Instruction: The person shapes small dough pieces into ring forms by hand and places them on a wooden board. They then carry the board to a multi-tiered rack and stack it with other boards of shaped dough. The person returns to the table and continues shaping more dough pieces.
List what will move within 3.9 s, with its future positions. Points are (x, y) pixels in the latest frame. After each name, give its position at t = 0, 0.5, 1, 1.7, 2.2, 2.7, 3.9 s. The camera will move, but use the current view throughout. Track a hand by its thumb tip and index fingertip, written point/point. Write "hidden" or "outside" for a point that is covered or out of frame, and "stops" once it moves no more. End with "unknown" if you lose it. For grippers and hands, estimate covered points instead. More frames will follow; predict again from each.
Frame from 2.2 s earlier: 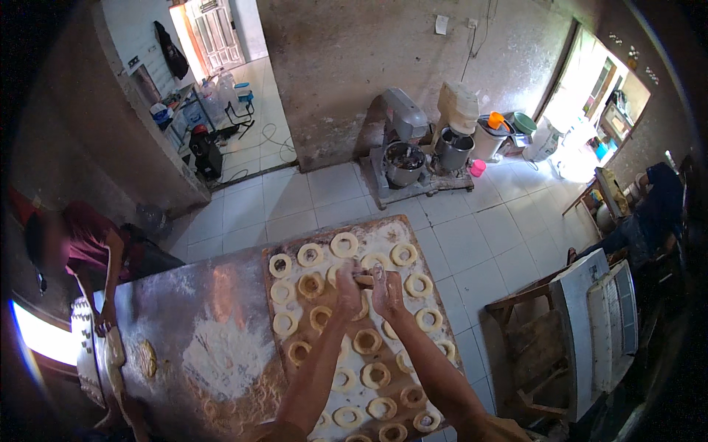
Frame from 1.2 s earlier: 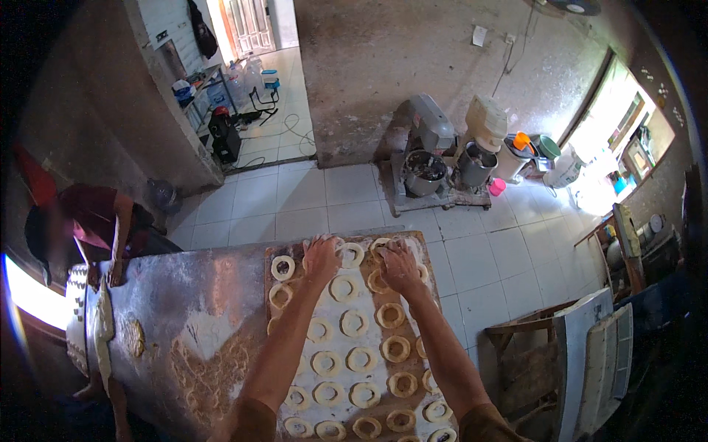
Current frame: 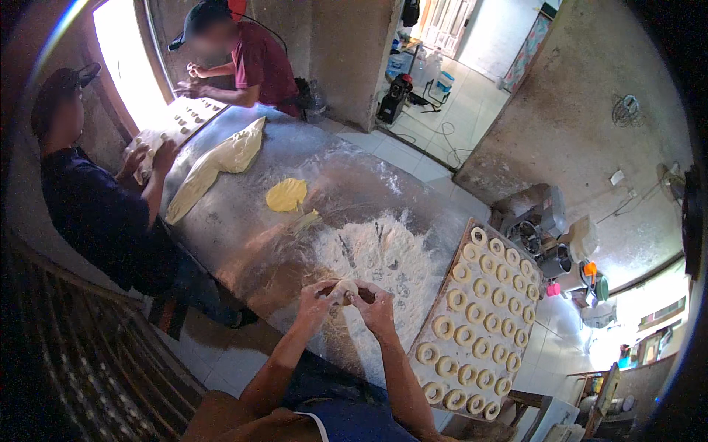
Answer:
dough ring: (344, 291) (339, 306) (406, 311) (533, 308) (552, 277) (541, 283) (544, 284)
floured board of dough rings: (485, 323) (485, 323) (485, 323) (485, 323) (485, 323) (485, 323) (476, 339)
left hand: (341, 292)/(340, 284) (340, 306)/(341, 289) (399, 286)/(401, 295) (524, 284)/(522, 294) (538, 261)/(532, 259) (515, 269)/(516, 260) (391, 376)/(385, 368)
right hand: (350, 296)/(354, 285) (358, 289)/(352, 281) (419, 288)/(401, 303) (528, 294)/(519, 300) (540, 278)/(543, 278) (533, 286)/(537, 283) (519, 404)/(511, 399)

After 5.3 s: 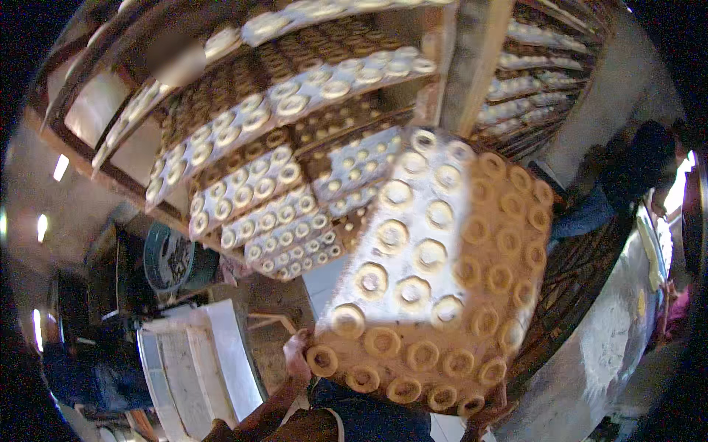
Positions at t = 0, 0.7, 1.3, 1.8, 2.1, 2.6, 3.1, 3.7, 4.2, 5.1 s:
floured board of dough rings: (442, 271) (401, 226) (414, 227) (403, 228) (399, 227) (389, 188) (370, 188) hidden hidden hidden
light wooden board of dough balls: hidden hidden hidden hidden hidden (387, 237) (387, 237) (387, 237) (391, 258) (472, 400)
left hand: (314, 340)/(309, 329) (320, 354)/(328, 341) (333, 330)/(342, 318) (329, 336)/(346, 316) (331, 322)/(345, 309) (307, 262)/(320, 244) (309, 285)/(322, 276) (319, 281)/(319, 290) (314, 284)/(317, 292) (390, 318)/(394, 325)
right hand: (513, 393)/(501, 375) (516, 268)/(513, 260) (522, 250)/(522, 241) (513, 247)/(516, 234) (497, 270)/(502, 253) (491, 204)/(498, 188) (439, 250)/(439, 242) (369, 257)/(371, 258) (378, 279)/(379, 282) outside

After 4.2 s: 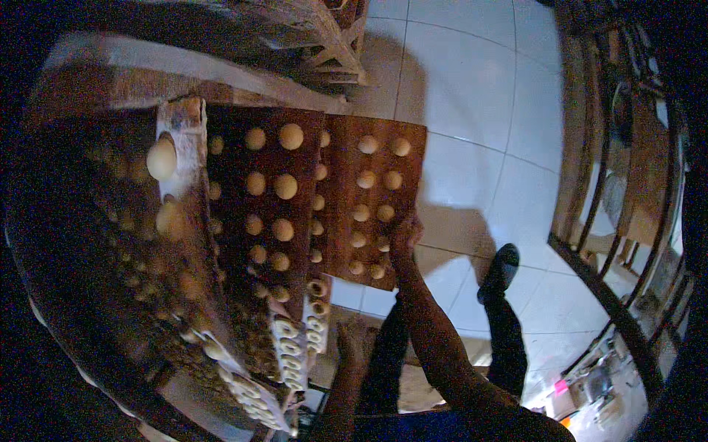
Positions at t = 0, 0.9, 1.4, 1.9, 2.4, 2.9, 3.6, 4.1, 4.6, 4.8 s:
dark wooden board of dough balls: (268, 199) (268, 199) (268, 199) (268, 199) (268, 199) (268, 199) (455, 344) hidden hidden hidden
left hand: (344, 327)/(361, 319) (462, 387)/(486, 352) unknown

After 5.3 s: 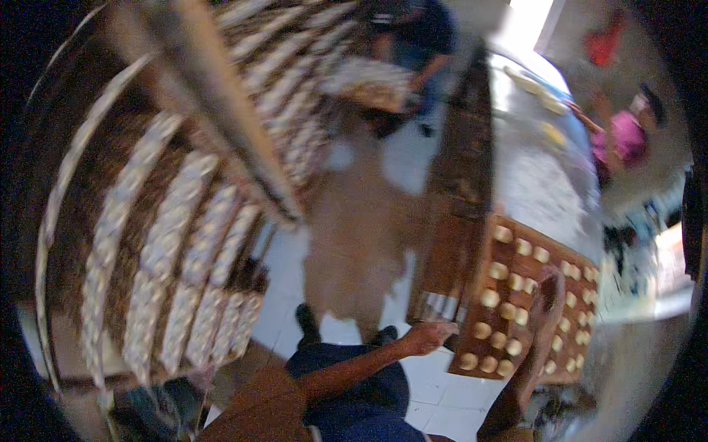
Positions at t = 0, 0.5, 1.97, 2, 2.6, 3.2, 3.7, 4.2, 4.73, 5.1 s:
floured board of dough balls: hidden hidden (522, 315) (526, 314) (548, 317) (548, 317) (548, 317) (548, 317) hidden hidden
floured board of dough balls: (214, 218) (214, 218) hidden hidden hidden (231, 241) (258, 251) (373, 282) (383, 287) (391, 295)
left hand: (444, 335)/(449, 327) (240, 354)/(242, 361) (401, 320)/(407, 316) (413, 323)/(418, 319) (472, 330)/(469, 322) (221, 307)/(219, 298) (221, 304)/(219, 293) (253, 255)/(263, 244) (261, 276)/(268, 284) (302, 240)/(307, 249)
right hand: (533, 286)/(539, 277) (269, 255)/(261, 252) (593, 327)/(584, 329) (596, 322)/(589, 325) (531, 323)/(532, 319) (242, 236)/(242, 237) (317, 262)/(315, 265) (510, 348)/(501, 351) (526, 336)/(523, 341) (466, 395)/(482, 394)

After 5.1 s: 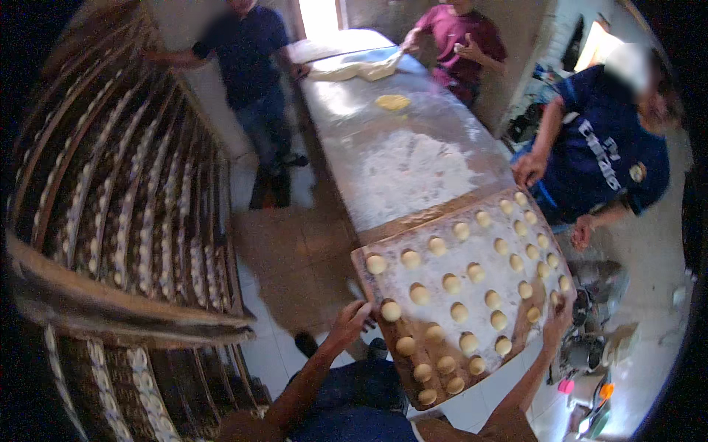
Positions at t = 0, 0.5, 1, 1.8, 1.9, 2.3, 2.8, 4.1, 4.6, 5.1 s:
empty wooden board: (462, 251) (462, 251) (395, 261) (314, 278) (284, 291) (255, 269) (392, 390) (478, 293) (478, 293) (470, 290)
left hand: (367, 307)/(372, 311) (322, 298)/(324, 297) (238, 320)/(237, 321) (218, 326)/(218, 328) (215, 323)/(215, 324) (206, 310)/(206, 306) (297, 314)/(299, 313) (541, 254)/(553, 237) (537, 254)/(549, 236) (436, 227)/(420, 209)
right hand: (554, 306)/(562, 296) (449, 422)/(446, 421) (409, 335)/(400, 331) (344, 349)/(342, 356) (329, 358)/(325, 365) (300, 382)/(300, 385) outside (553, 285)/(572, 286) (547, 290)/(564, 289) (504, 363)/(508, 372)

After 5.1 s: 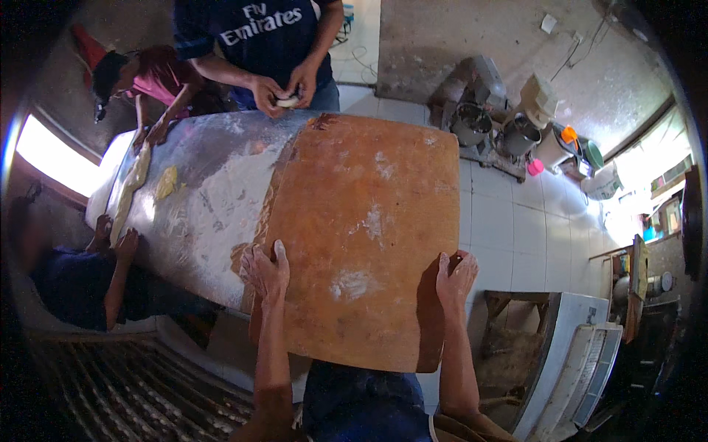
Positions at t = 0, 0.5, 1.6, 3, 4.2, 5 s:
empty wooden board: (360, 238) (206, 358) (268, 369) hidden hidden hidden
flat dough disc: hidden (325, 343) (325, 343) (325, 343) (231, 270) (254, 284)
left hand: (276, 245)/(254, 246) (248, 397)/(244, 394) (273, 431)/(267, 429) (269, 339)/(261, 329) (230, 271)/(233, 264) (248, 263)/(254, 269)
right hand: (448, 256)/(460, 254) (320, 404)/(325, 379) (337, 370)/(347, 373) (326, 374)/(330, 367) (235, 276)/(247, 262) (265, 263)/(268, 272)

